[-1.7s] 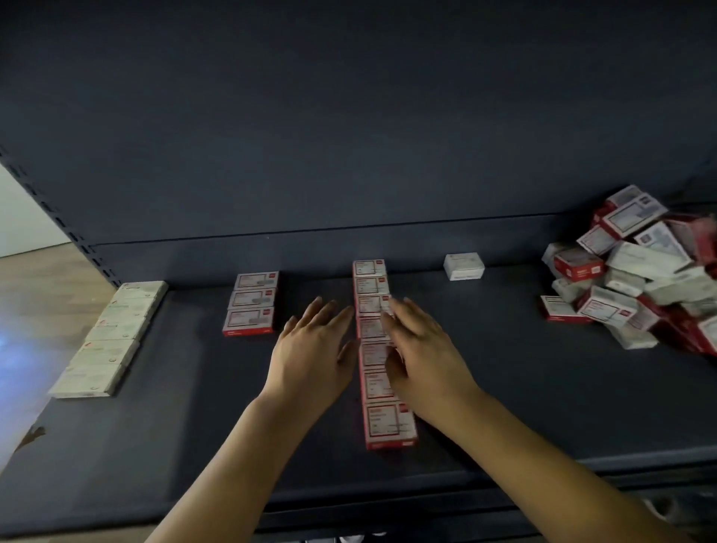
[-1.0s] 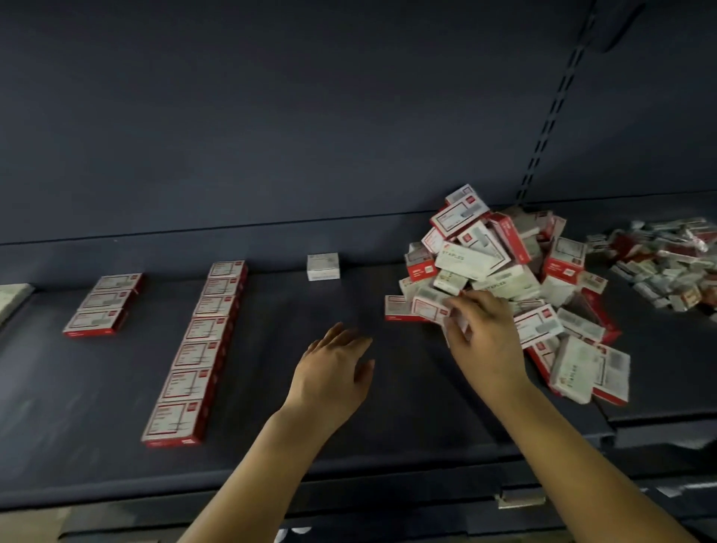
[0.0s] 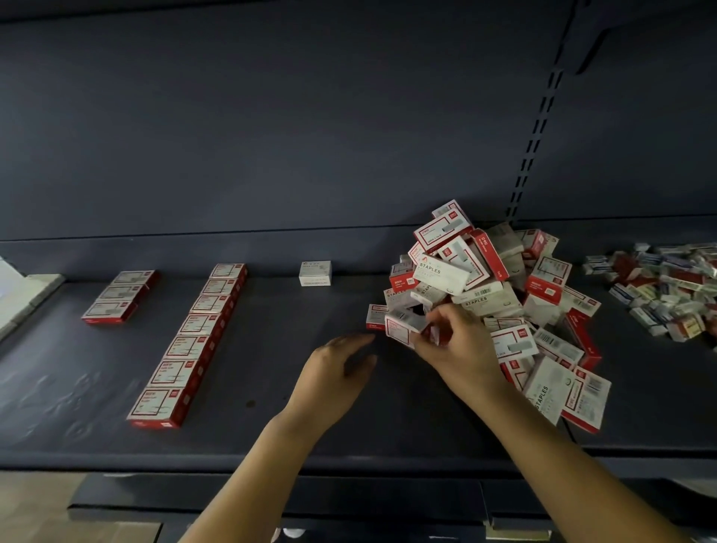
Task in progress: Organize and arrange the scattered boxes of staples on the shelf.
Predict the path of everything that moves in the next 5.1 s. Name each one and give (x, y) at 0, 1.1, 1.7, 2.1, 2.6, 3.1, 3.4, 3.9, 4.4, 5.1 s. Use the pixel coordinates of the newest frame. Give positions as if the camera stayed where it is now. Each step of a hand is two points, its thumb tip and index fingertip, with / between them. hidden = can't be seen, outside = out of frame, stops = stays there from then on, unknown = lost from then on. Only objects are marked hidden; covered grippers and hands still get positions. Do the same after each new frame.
small red and white staple box: (406, 328) (349, 349) (260, 299) (261, 274) stops
long red and white staple box: hidden (437, 320) (437, 320) (437, 320) (437, 320) (437, 320) (437, 320) (436, 323) (440, 329) (436, 335)
left hand: (373, 353)/(377, 327) (348, 365)/(346, 319) (253, 319)/(261, 276) (217, 274)/(221, 242) (208, 284)/(218, 275) (206, 289)/(216, 270) (248, 315)/(261, 296) (340, 344)/(345, 312) (377, 359)/(380, 327) (413, 346)/(422, 341)
right hand: (410, 336)/(426, 320) (364, 338)/(360, 328) (251, 320)/(251, 280) (262, 285)/(266, 259) (265, 276)/(264, 268) (255, 295)/(259, 270) (305, 338)/(305, 306) (430, 316)/(429, 299) (447, 322)/(447, 300) (458, 328)/(461, 309)

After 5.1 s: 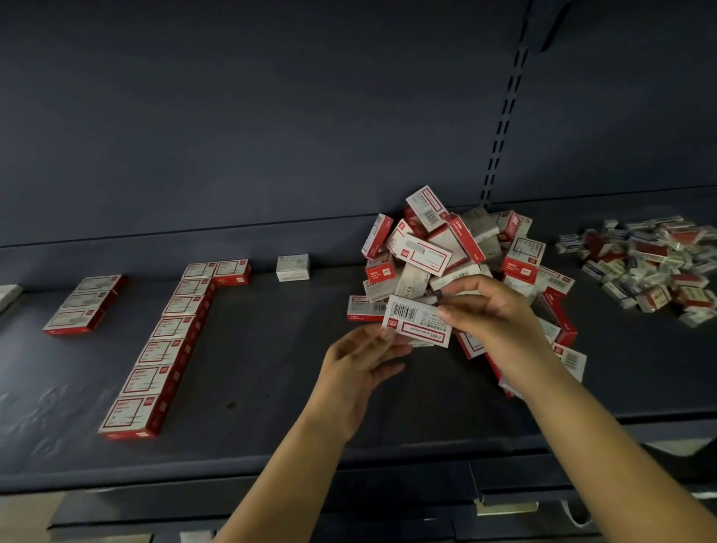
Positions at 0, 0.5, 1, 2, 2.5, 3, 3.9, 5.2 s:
long red and white staple box: (417, 321) (411, 331) (403, 327) (264, 334) (143, 333) (60, 356) (67, 342) (54, 341)
long red and white staple box: (378, 236) (378, 236) (378, 236) (378, 236) (378, 236) (378, 236) (378, 236) (333, 271)
left hand: (393, 334)/(403, 328) (397, 332)/(397, 321) (363, 328)/(377, 311) (241, 342)/(249, 316) (132, 340)/(130, 299) (59, 376)/(73, 352) (62, 351)/(79, 323) (270, 304)/(277, 272)
right hand: (437, 312)/(439, 293) (446, 301)/(427, 308) (432, 330)/(418, 300) (270, 338)/(272, 326) (137, 342)/(160, 313) (44, 381)/(63, 323) (46, 373)/(51, 337) (306, 287)/(322, 261)

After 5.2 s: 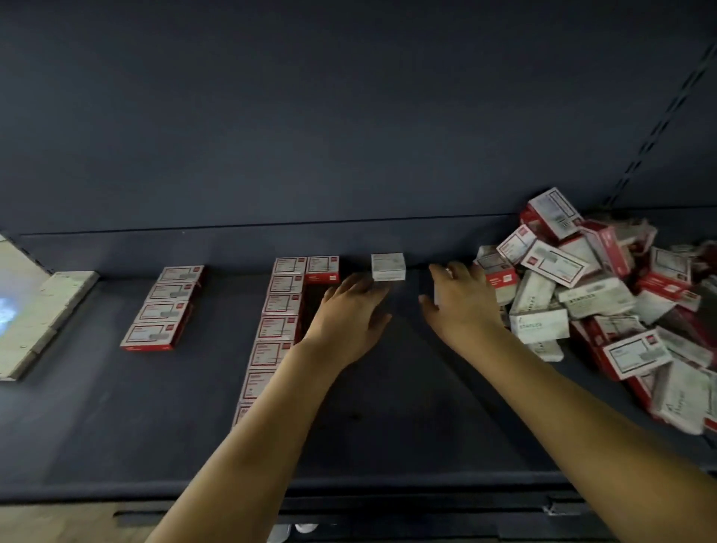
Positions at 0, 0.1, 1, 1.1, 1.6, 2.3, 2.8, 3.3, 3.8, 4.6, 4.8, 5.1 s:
long red and white staple box: (447, 279) (447, 279) (445, 289) (447, 292) (427, 302) (294, 329) (143, 368) (153, 369) (157, 358) (147, 359) (142, 359) (134, 359)
left hand: (389, 309)/(390, 275) (393, 310)/(392, 281) (414, 291)/(407, 272) (413, 279)/(411, 270) (411, 313)/(413, 300) (270, 346)/(266, 304) (138, 382)/(153, 347) (148, 389)/(156, 370) (149, 376)/(158, 351) (137, 380)/(151, 361) (156, 374)/(174, 353) (227, 372)/(247, 345)
right hand: (421, 292)/(434, 264) (415, 294)/(430, 265) (455, 309)/(447, 262) (459, 314)/(455, 267) (446, 319)/(460, 273) (310, 353)/(324, 298) (144, 384)/(154, 354) (184, 390)/(188, 370) (182, 385)/(194, 368) (199, 391)/(200, 371) (218, 389)/(221, 361) (288, 380)/(289, 350)

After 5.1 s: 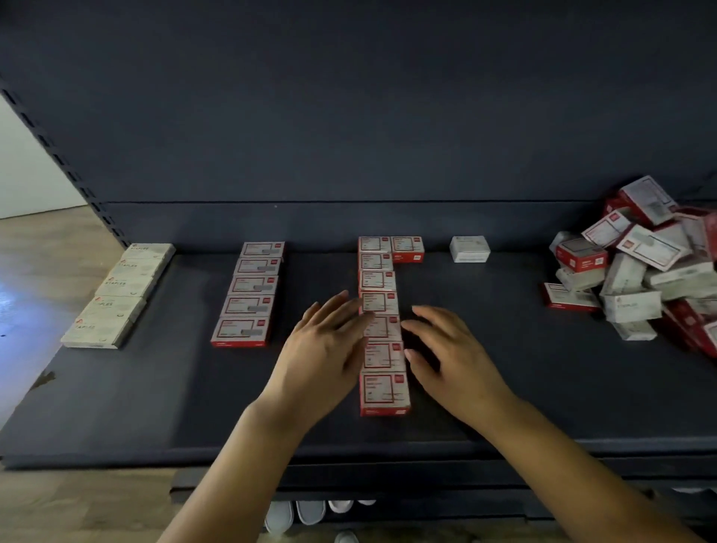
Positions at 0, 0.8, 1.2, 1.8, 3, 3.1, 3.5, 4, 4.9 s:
white staple box: (633, 307) (633, 307) (622, 307) (631, 314) (346, 339) (290, 350) (159, 380) (65, 376) (42, 362)
left hand: (363, 340)/(369, 316) (581, 346)/(571, 331) (585, 365)/(571, 352) (586, 368)/(578, 350) (296, 360)/(295, 323) (270, 365)/(268, 321) (181, 389)/(187, 351) (78, 397)/(93, 364) (65, 379)/(79, 353)
right hand: (407, 351)/(403, 323) (657, 332)/(656, 308) (633, 330)/(631, 290) (636, 326)/(634, 292) (355, 361)/(368, 318) (309, 370)/(321, 325) (170, 394)/(193, 349) (141, 373)/(154, 316) (148, 368)/(160, 314)

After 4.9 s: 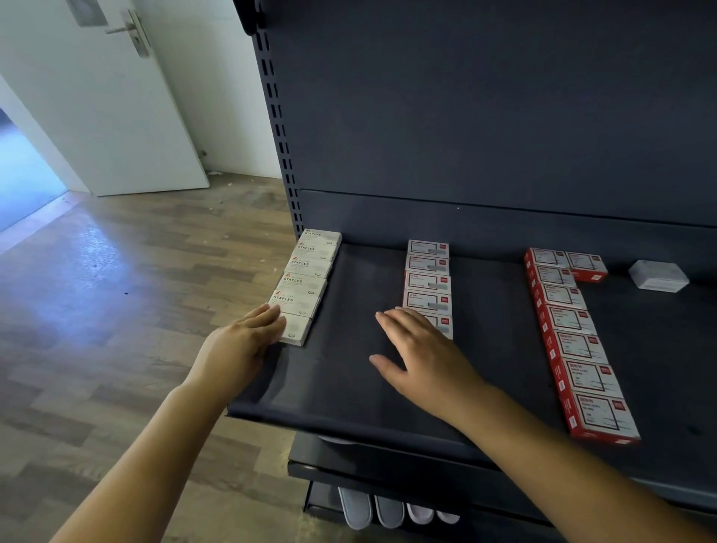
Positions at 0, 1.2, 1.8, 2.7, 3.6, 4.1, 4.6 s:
left hand: (266, 344)/(287, 323) outside outside outside outside outside outside
right hand: (366, 348)/(370, 299) outside outside outside outside outside outside

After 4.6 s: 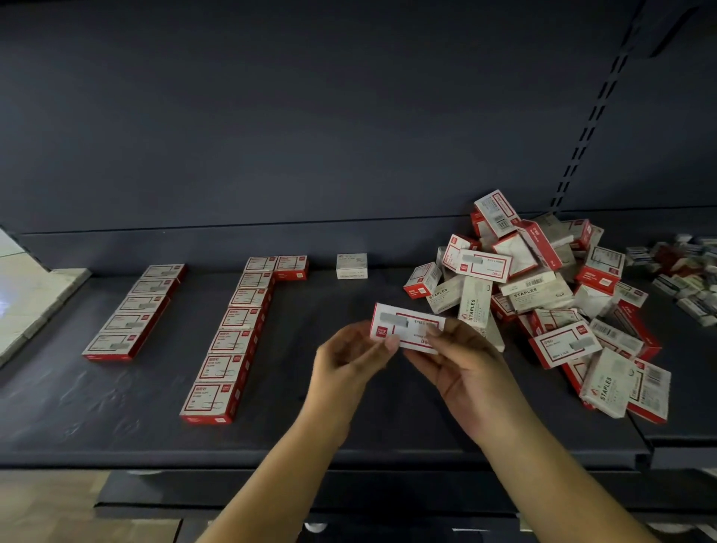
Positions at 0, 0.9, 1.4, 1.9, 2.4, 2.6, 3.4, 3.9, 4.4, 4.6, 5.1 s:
long red and white staple box: (407, 328) (279, 344) (138, 363) (95, 374) (114, 369) (114, 369) (103, 370) (103, 370) (103, 370) (103, 370) hidden
left hand: (400, 343)/(395, 326) (259, 367)/(259, 332) (126, 385)/(126, 320) (85, 397)/(104, 361) (105, 390)/(112, 368) (104, 392)/(111, 373) (257, 352)/(271, 322) (437, 315)/(438, 311) (483, 304)/(461, 316) (487, 305)/(471, 321) (453, 302)/(455, 301)
right hand: (428, 330)/(414, 318) (311, 343)/(311, 345) (164, 368)/(156, 369) (119, 360)/(116, 352) (124, 367)/(122, 355) (135, 368)/(131, 356) (306, 367)/(307, 351) (483, 340)/(480, 325) (502, 325)/(493, 317) (513, 323)/(501, 316) (496, 321)/(488, 306)

